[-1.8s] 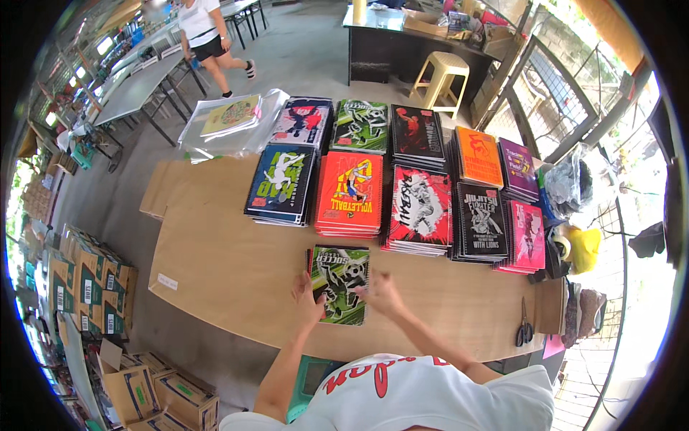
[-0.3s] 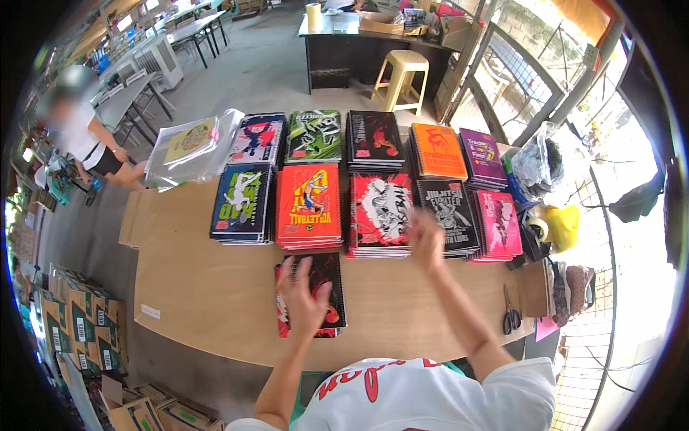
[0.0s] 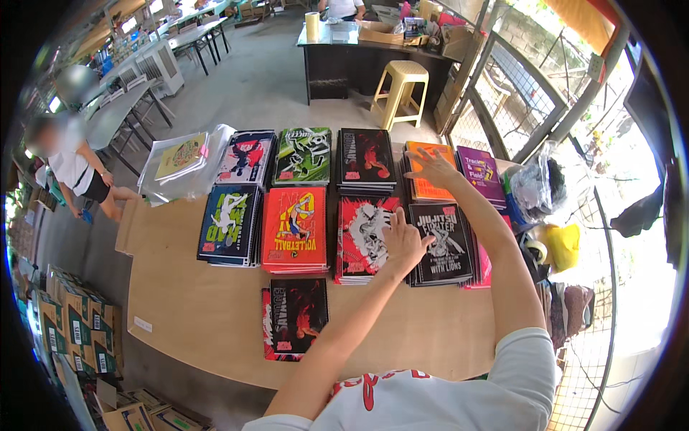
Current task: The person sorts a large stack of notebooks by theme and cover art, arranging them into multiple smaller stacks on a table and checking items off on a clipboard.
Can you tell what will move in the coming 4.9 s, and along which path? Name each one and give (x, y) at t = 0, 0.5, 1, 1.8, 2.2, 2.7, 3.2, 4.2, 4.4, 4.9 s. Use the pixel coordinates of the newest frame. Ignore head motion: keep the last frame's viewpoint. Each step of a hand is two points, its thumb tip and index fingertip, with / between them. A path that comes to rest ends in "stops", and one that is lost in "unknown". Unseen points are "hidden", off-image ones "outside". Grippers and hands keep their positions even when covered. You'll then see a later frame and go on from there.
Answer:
mixed stack of notebooks: (296, 318) (296, 318) (296, 318) (296, 318) (296, 318) (294, 322) (259, 312) stops
black jiu-jitsu notebook: (440, 242) (317, 314) (273, 307) (273, 307) hidden hidden hidden hidden hidden hidden
orange gymnastics notebook: (432, 172) (397, 255) (303, 322) (318, 317) hidden hidden hidden hidden hidden hidden
pink tennis notebook: (484, 259) (484, 259) (484, 259) (501, 236) (319, 324) hidden hidden hidden hidden hidden
purple track and field notebook: (481, 173) (481, 173) (481, 173) (486, 179) (416, 292) (290, 325) (240, 301) (240, 301) hidden hidden
blue badminton notebook: (229, 222) (229, 222) (229, 222) (229, 222) (229, 222) (229, 222) (220, 222) (281, 339) (274, 333) hidden
navy, white and red notebook: (243, 158) (243, 158) (243, 158) (243, 158) (243, 158) (243, 158) (240, 162) (328, 312) (308, 329) (297, 330)
left hand: (427, 239)/(408, 232) (291, 311)/(281, 296) (289, 309)/(265, 292) (483, 235)/(476, 226) (292, 319)/(279, 301) (272, 309)/(266, 294) (235, 235)/(255, 234) (265, 321)/(254, 308) (266, 316)/(260, 302) (320, 240)/(334, 239)
right hand: (427, 178)/(412, 173) (434, 237)/(432, 229) (363, 313)/(364, 291) (478, 177)/(468, 172) (442, 266)/(440, 256) (314, 314)/(335, 297) (249, 160)/(253, 144) (357, 303)/(378, 261) (324, 311)/(343, 280) (315, 155)/(335, 145)

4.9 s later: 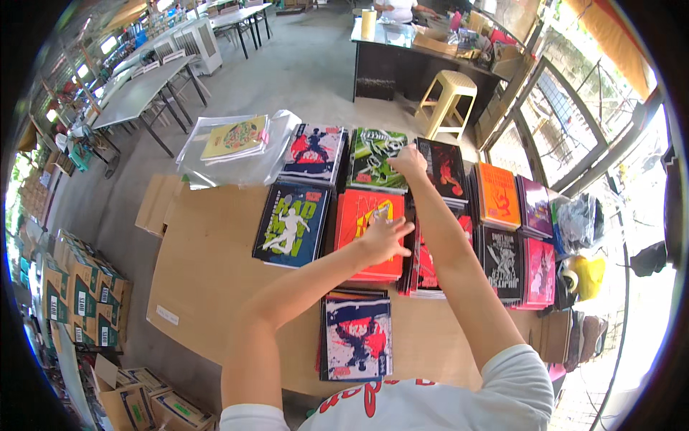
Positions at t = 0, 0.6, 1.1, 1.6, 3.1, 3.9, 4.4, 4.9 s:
mixed stack of notebooks: (355, 335) (355, 335) (354, 338) (371, 336) (371, 336) (351, 339) stops
red volleyball notebook: (369, 228) (346, 333) (339, 381) hidden hidden hidden hidden hidden
green soccer notebook: (378, 158) (475, 257) (353, 337) (359, 350) hidden hidden hidden hidden
black basketball notebook: (444, 169) (444, 169) (444, 169) (431, 168) (328, 339) hidden hidden hidden
black jiu-jitsu notebook: (502, 264) (502, 264) (502, 264) (502, 264) (488, 264) (372, 307) hidden hidden
orange gymnastics notebook: (497, 195) (497, 195) (497, 195) (497, 195) (490, 189) (345, 353) (340, 349) (340, 349)
left hand: (392, 250)/(406, 251) (318, 315)/(310, 303) (337, 320)/(315, 295) (454, 265)/(471, 259) (517, 268)/(523, 267) (325, 326)/(305, 304) (535, 301)/(545, 295) (565, 294)/(570, 291)
right hand: (389, 160)/(409, 153) (492, 283)/(503, 247) (371, 346)/(392, 319) (441, 176)/(461, 165) (499, 193)/(515, 184) (362, 353)/(390, 328) (539, 217)/(547, 208) (548, 187)/(556, 177)

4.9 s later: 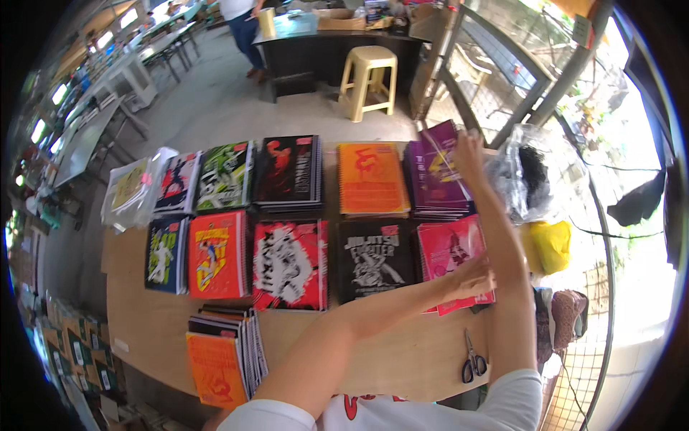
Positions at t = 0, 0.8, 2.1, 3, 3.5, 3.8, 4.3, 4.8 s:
mixed stack of notebooks: (225, 358) (229, 366) (219, 356) (174, 348) (165, 354) stops
orange gymnastics notebook: (215, 370) (215, 370) (250, 381) (183, 386) (177, 390) hidden hidden hidden
pink tennis notebook: (456, 262) (204, 328) (189, 332) (151, 325) (141, 328) (147, 326) (147, 323) hidden
purple track and field notebook: (442, 162) (230, 370) (207, 357) (164, 350) (152, 357) (156, 353) (158, 353) (152, 353)
left hand: (490, 284)/(499, 277) (194, 345)/(188, 325) (180, 353)/(187, 338) (153, 348)/(163, 347) (158, 393)/(170, 373) (157, 383)/(171, 363) (140, 335)/(160, 335) (132, 309)/(120, 293)
right hand: (444, 146)/(452, 130) (247, 357)/(266, 331) (244, 339)/(260, 323) (174, 342)/(199, 323) (127, 316)/(154, 323) (140, 325)/(162, 311) (165, 340)/(180, 331) (171, 288)/(179, 273)

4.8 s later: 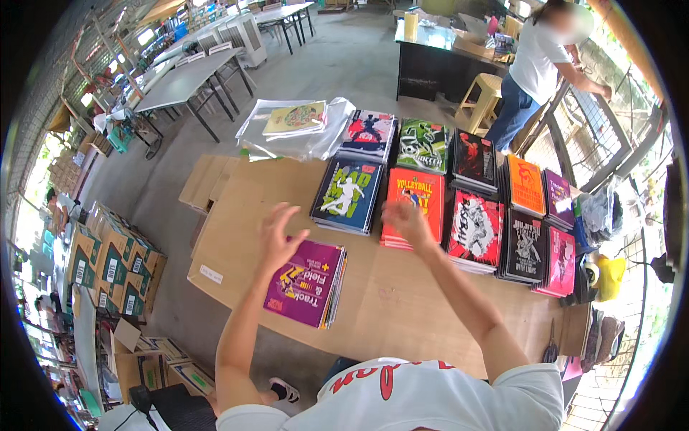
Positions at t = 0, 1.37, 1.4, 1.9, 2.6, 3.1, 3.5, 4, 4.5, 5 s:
blue badminton notebook: (348, 194) (285, 286) (285, 290) hidden hidden hidden hidden hidden hidden hidden
navy, white and red notebook: (367, 134) (320, 255) (315, 265) (310, 282) hidden hidden hidden hidden hidden hidden
red volleyball notebook: (415, 201) (415, 201) (415, 201) (415, 201) (317, 265) (284, 249) (278, 269) (278, 269) hidden hidden
green soccer notebook: (422, 145) (422, 145) (422, 145) (422, 145) (430, 191) (312, 280) (302, 278) (302, 278) hidden hidden
red baseball notebook: (475, 228) (475, 228) (475, 228) (475, 228) (475, 228) (475, 228) (475, 228) (390, 245) hidden hidden
black basketball notebook: (475, 158) (475, 158) (475, 158) (475, 158) (475, 158) (475, 158) (475, 158) (484, 167) (303, 279) (296, 280)
left hand: (303, 229)/(287, 209) (277, 277)/(275, 264) (277, 276)/(275, 263) (328, 249)/(315, 224) (294, 255)/(286, 233) (280, 278)/(271, 256) (435, 238)/(429, 224) (360, 246)/(353, 231) (277, 277)/(269, 261) (507, 261)/(498, 248)
right hand: (379, 218)/(381, 208) (359, 243)/(363, 228) (350, 253)/(356, 238) (399, 203)/(405, 182) (450, 178)/(445, 170) (324, 278)/(351, 253) (471, 167)/(460, 154) (499, 164)/(499, 149) (321, 271)/(345, 249) (522, 192)/(514, 178)

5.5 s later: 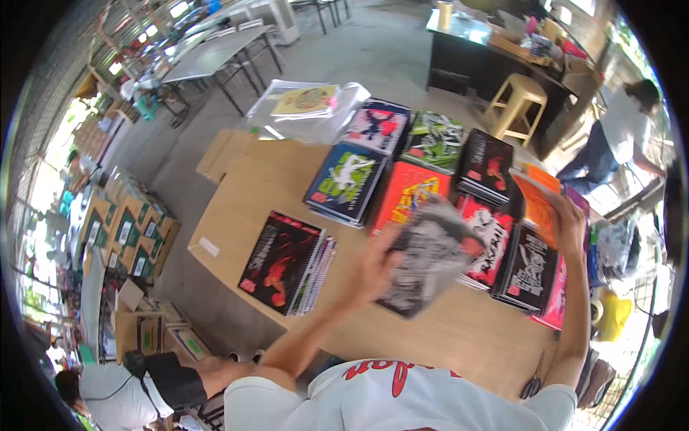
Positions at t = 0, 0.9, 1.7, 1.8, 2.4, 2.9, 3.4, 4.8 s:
mixed stack of notebooks: (287, 263) (287, 263) (287, 263) (287, 263) (287, 263) (287, 263) (279, 260) (265, 250)
orange gymnastics notebook: (541, 210) (282, 249) (253, 270) (253, 270) (253, 270) (253, 270) (253, 270) hidden
pink tennis notebook: (556, 296) (556, 296) (563, 285) (566, 286) (259, 242) (290, 220) hidden hidden
purple track and field notebook: (578, 203) (578, 203) (574, 211) (581, 218) (312, 270) (273, 264) (278, 259) (261, 266)
left hand: (407, 254)/(404, 225) (340, 269)/(326, 223) (563, 289)/(559, 268) (566, 286)/(565, 267) (251, 233)/(255, 226) (233, 249)/(236, 240) (238, 281)/(253, 271) (362, 197)/(374, 203)
right hand: (554, 213)/(554, 201) (515, 241)/(525, 231) (575, 227)/(569, 212) (586, 225)/(583, 215) (365, 244)/(372, 224) (304, 242)/(338, 219) (306, 212)/(321, 202) (384, 130)/(405, 125)

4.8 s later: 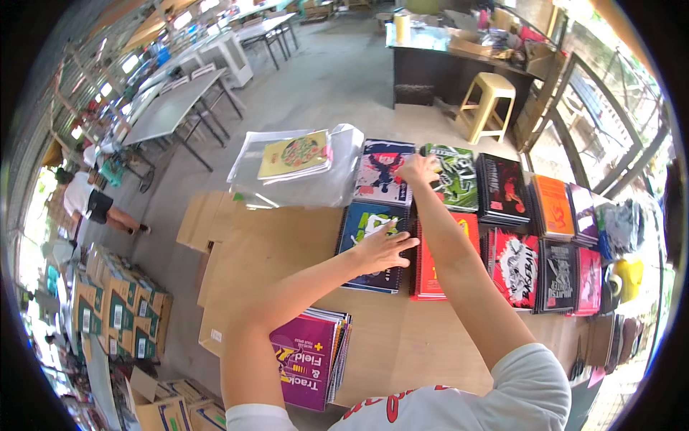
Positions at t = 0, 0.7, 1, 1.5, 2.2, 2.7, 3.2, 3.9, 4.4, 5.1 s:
blue badminton notebook: (372, 244) (264, 353) hidden hidden hidden hidden hidden hidden hidden hidden
navy, white and red notebook: (384, 171) (309, 365) (301, 351) (287, 337) hidden hidden hidden hidden hidden hidden
red volleyball notebook: (444, 259) (444, 259) (444, 259) (461, 253) (296, 353) (270, 362) (268, 344) (268, 344) hidden hidden
green soccer notebook: (452, 177) (452, 177) (452, 177) (458, 176) (474, 333) (307, 350) (310, 358) (310, 358) (310, 358) hidden
red baseball notebook: (514, 267) (514, 267) (514, 267) (514, 267) (514, 267) (514, 267) (518, 271) (521, 314) (262, 372) hidden
black basketball notebook: (504, 187) (504, 187) (504, 187) (504, 187) (504, 187) (504, 187) (505, 186) (634, 227) (303, 349) (297, 366)
left hand: (395, 261)/(409, 264) (264, 324)/(264, 312) (285, 325)/(268, 297) (464, 275)/(486, 269) (265, 330)/(262, 315) (273, 344)/(257, 307) (523, 291)/(536, 285) (502, 322)/(510, 305) (275, 330)/(260, 302) outside/(240, 416)
right hand: (393, 173)/(412, 163) (354, 360)/(383, 302) (317, 362)/(340, 331) (469, 182)/(480, 178) (499, 323)/(533, 264) (315, 359)/(335, 322) (512, 195)/(528, 188) (652, 264)/(661, 240) (326, 357)/(358, 330) (398, 312)/(406, 280)

